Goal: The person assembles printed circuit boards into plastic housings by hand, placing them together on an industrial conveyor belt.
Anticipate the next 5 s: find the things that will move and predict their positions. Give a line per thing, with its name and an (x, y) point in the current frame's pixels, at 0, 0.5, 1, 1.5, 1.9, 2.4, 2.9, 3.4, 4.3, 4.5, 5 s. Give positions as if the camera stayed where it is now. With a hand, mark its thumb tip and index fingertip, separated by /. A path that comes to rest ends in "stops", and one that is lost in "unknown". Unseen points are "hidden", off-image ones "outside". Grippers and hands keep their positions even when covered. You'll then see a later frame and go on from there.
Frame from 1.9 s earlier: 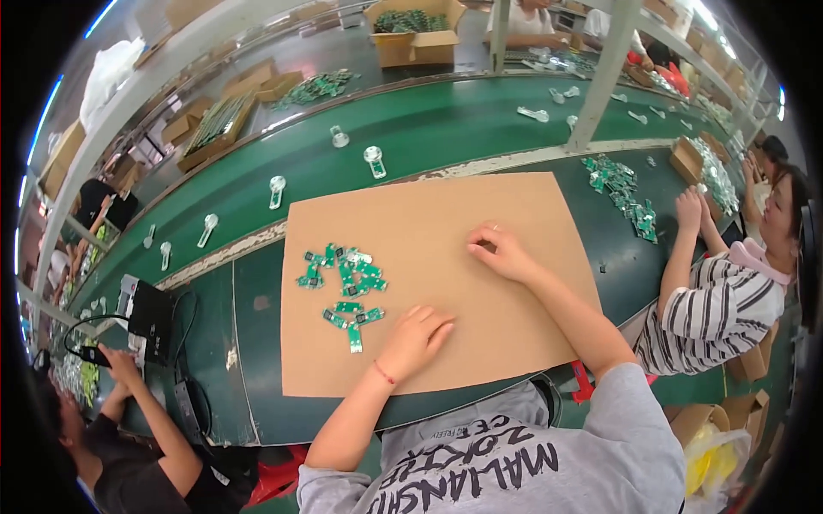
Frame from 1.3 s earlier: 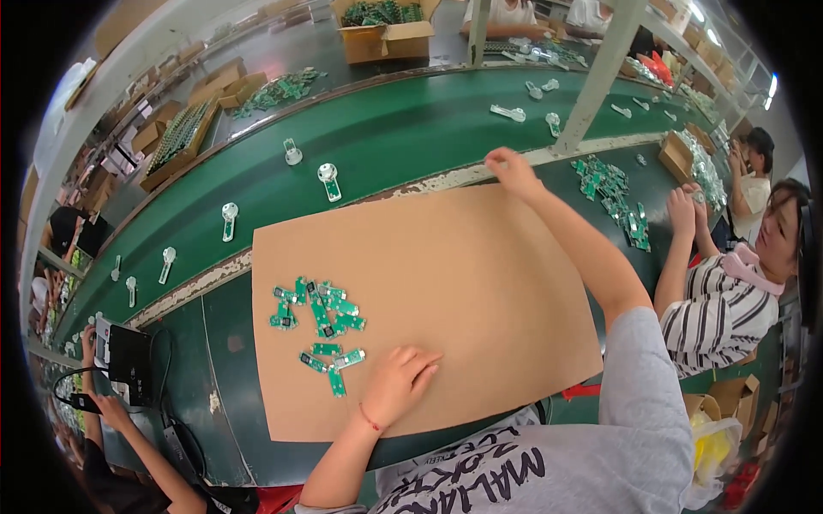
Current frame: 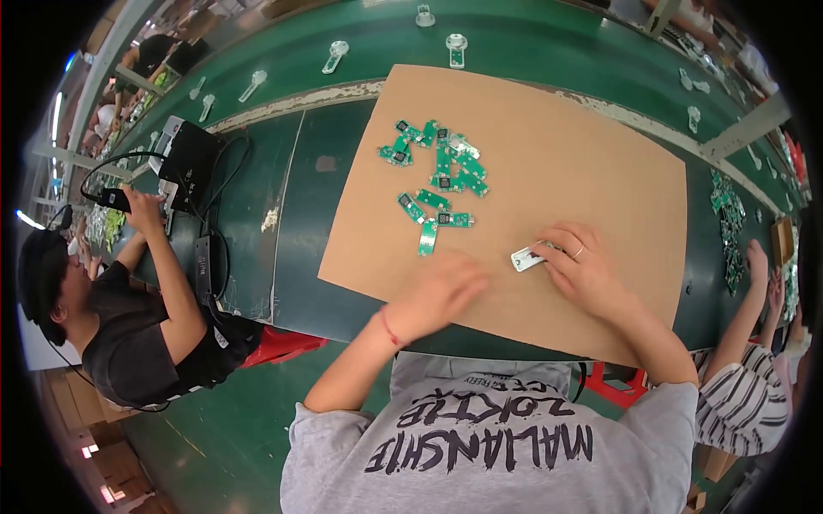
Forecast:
white plastic housing with round head: (532, 254) (524, 278) (524, 291) (548, 331) (546, 339) (540, 333) (537, 334) (534, 319) (515, 341) (521, 321) (536, 294)
small green circuit board: (454, 220) (460, 212) (486, 241) (535, 283) (541, 293) (535, 291) (538, 293) (530, 289) (521, 305) (528, 306) (546, 309)
left hand: (481, 284)/(488, 272) (453, 220)/(460, 207) (491, 247)/(489, 226) (525, 292)/(538, 270) (520, 294)/(541, 280) (507, 292)/(532, 276) (504, 301)/(534, 278) (493, 293)/(523, 270) (526, 284)/(543, 314) (519, 278)/(538, 287) (521, 287)/(526, 243)
right hand: (555, 262)/(541, 248) (535, 282)/(535, 276) (527, 292)/(527, 285) (542, 300)/(532, 301) (537, 308)/(536, 312) (534, 302)/(532, 306) (537, 299)/(536, 305) (529, 294)/(523, 300) (536, 326)/(538, 313) (547, 312)/(550, 300) (544, 295)/(542, 297)

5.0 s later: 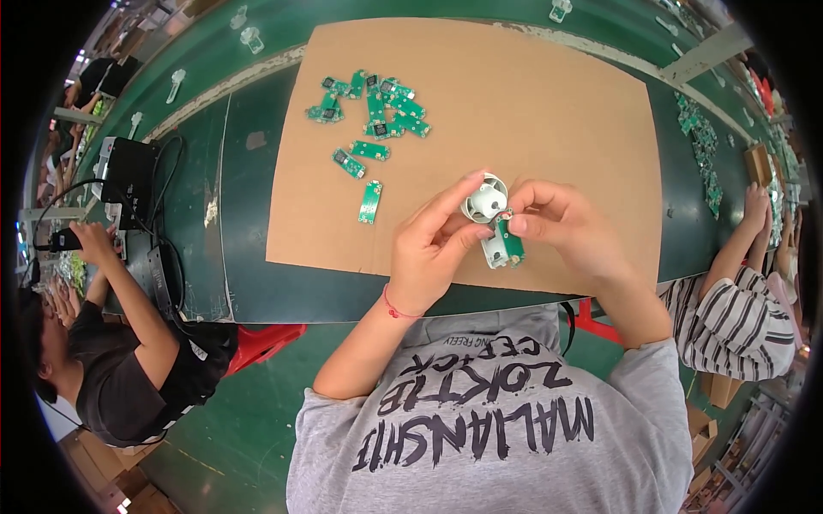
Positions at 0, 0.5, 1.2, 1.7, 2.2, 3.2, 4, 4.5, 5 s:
white plastic housing with round head: (490, 218) (485, 207) (483, 196) (441, 43) (391, 6) (339, 14) stops
small green circuit board: (511, 240) (496, 232) (485, 224) (446, 56) (388, 16) (337, 23) stops
left hand: (481, 225)/(476, 174) (481, 210)/(464, 154) (477, 197)/(457, 148) (476, 191)/(456, 151) (500, 230)/(502, 194) (502, 219)/(504, 181) (512, 216)/(512, 176) (509, 217)/(511, 177) (502, 214)/(504, 178)
right hand: (507, 228)/(506, 231) (499, 227)/(502, 218) (484, 213)/(483, 213) (439, 47)/(447, 68) (392, 2)/(410, 13) (574, 86)/(581, 70) unknown

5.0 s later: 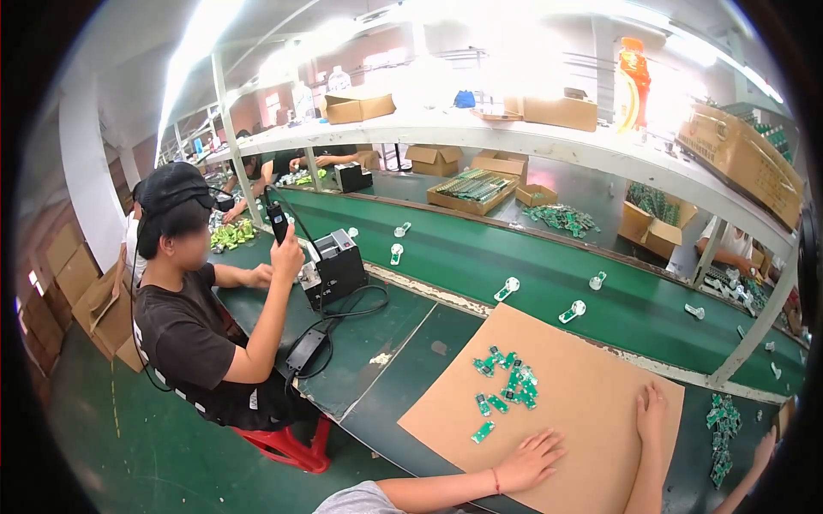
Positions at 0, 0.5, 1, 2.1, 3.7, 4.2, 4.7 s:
stack of green circuit board panels: hidden hidden (767, 133) (781, 135) hidden hidden (740, 316)
left hand: (551, 470)/(564, 448) (546, 472)/(559, 452) (565, 483)/(581, 462) (599, 509)/(605, 509) (610, 509)/(615, 509) (606, 506)/(611, 507) (634, 383)/(642, 341)
right hand: (641, 400)/(649, 388) (634, 401)/(645, 389) (784, 189)/(788, 178) (783, 153)/(788, 161) unknown

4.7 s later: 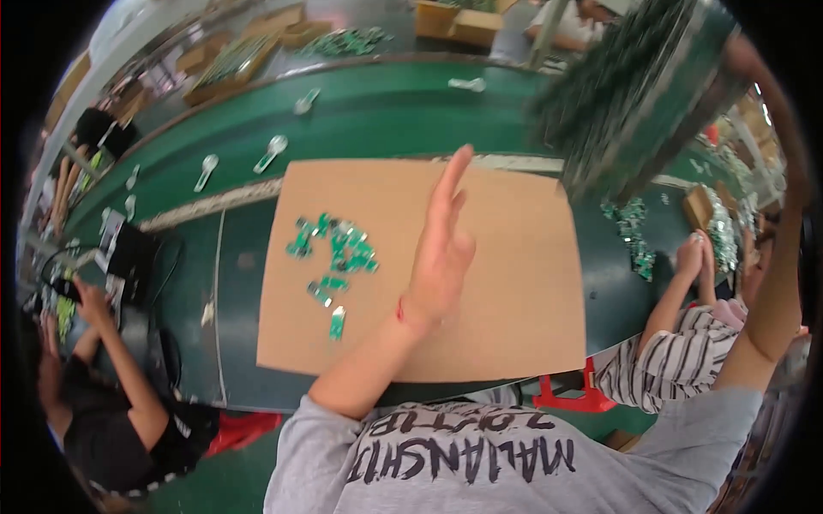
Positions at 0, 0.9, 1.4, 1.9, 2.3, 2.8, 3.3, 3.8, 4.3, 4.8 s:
stack of green circuit board panels: (637, 96) (426, 258) (403, 240) (408, 260) (400, 268) (404, 282) (406, 287) (410, 284) (402, 288) (397, 291)
white plastic housing with round head: (468, 85) (468, 85) (446, 92) (516, 221) (534, 227) stops
left hand: (462, 232)/(459, 151) (423, 312)/(430, 300) (430, 308)/(437, 287) (401, 306)/(408, 286) (402, 318)/(401, 295) (416, 324)/(400, 309) (400, 312)/(377, 285) (383, 306)/(377, 280) (386, 317)/(372, 285) (389, 316)/(368, 289)
right hand: (698, 42)/outside (455, 112)/(467, 111) (452, 100)/(459, 88) (509, 234)/(513, 222) (536, 234)/(545, 218) (438, 256)/(397, 264) (412, 276)/(398, 270) (409, 278)/(401, 273) (397, 283)/(399, 271) (393, 287)/(392, 278)

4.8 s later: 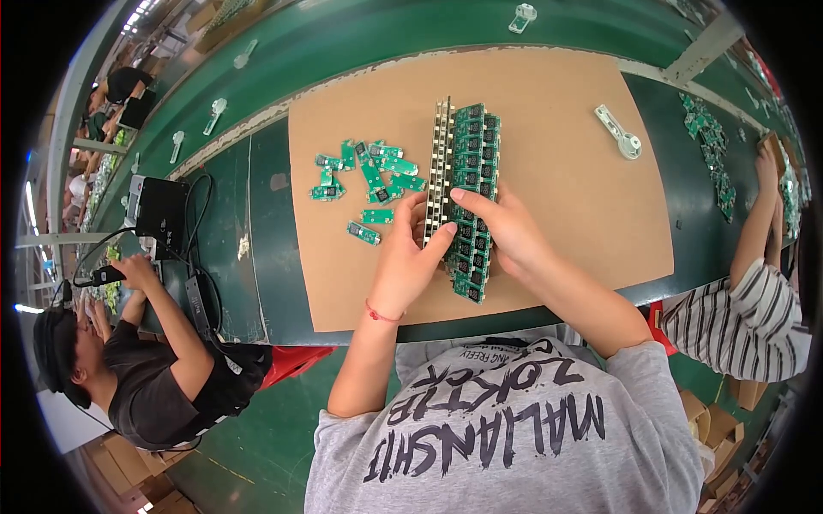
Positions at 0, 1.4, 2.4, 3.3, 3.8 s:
stack of green circuit board panels: (463, 197) (462, 200) (482, 188) (498, 200) (487, 196)
left hand: (453, 227)/(428, 194) (418, 229)/(410, 205) (506, 251)/(481, 199) (459, 209)/(430, 171) (484, 232)/(474, 191)
right hand: (458, 191)/(457, 181) (476, 192)/(466, 188) (506, 180)/(479, 177) (503, 188)/(494, 180) (495, 196)/(486, 178)

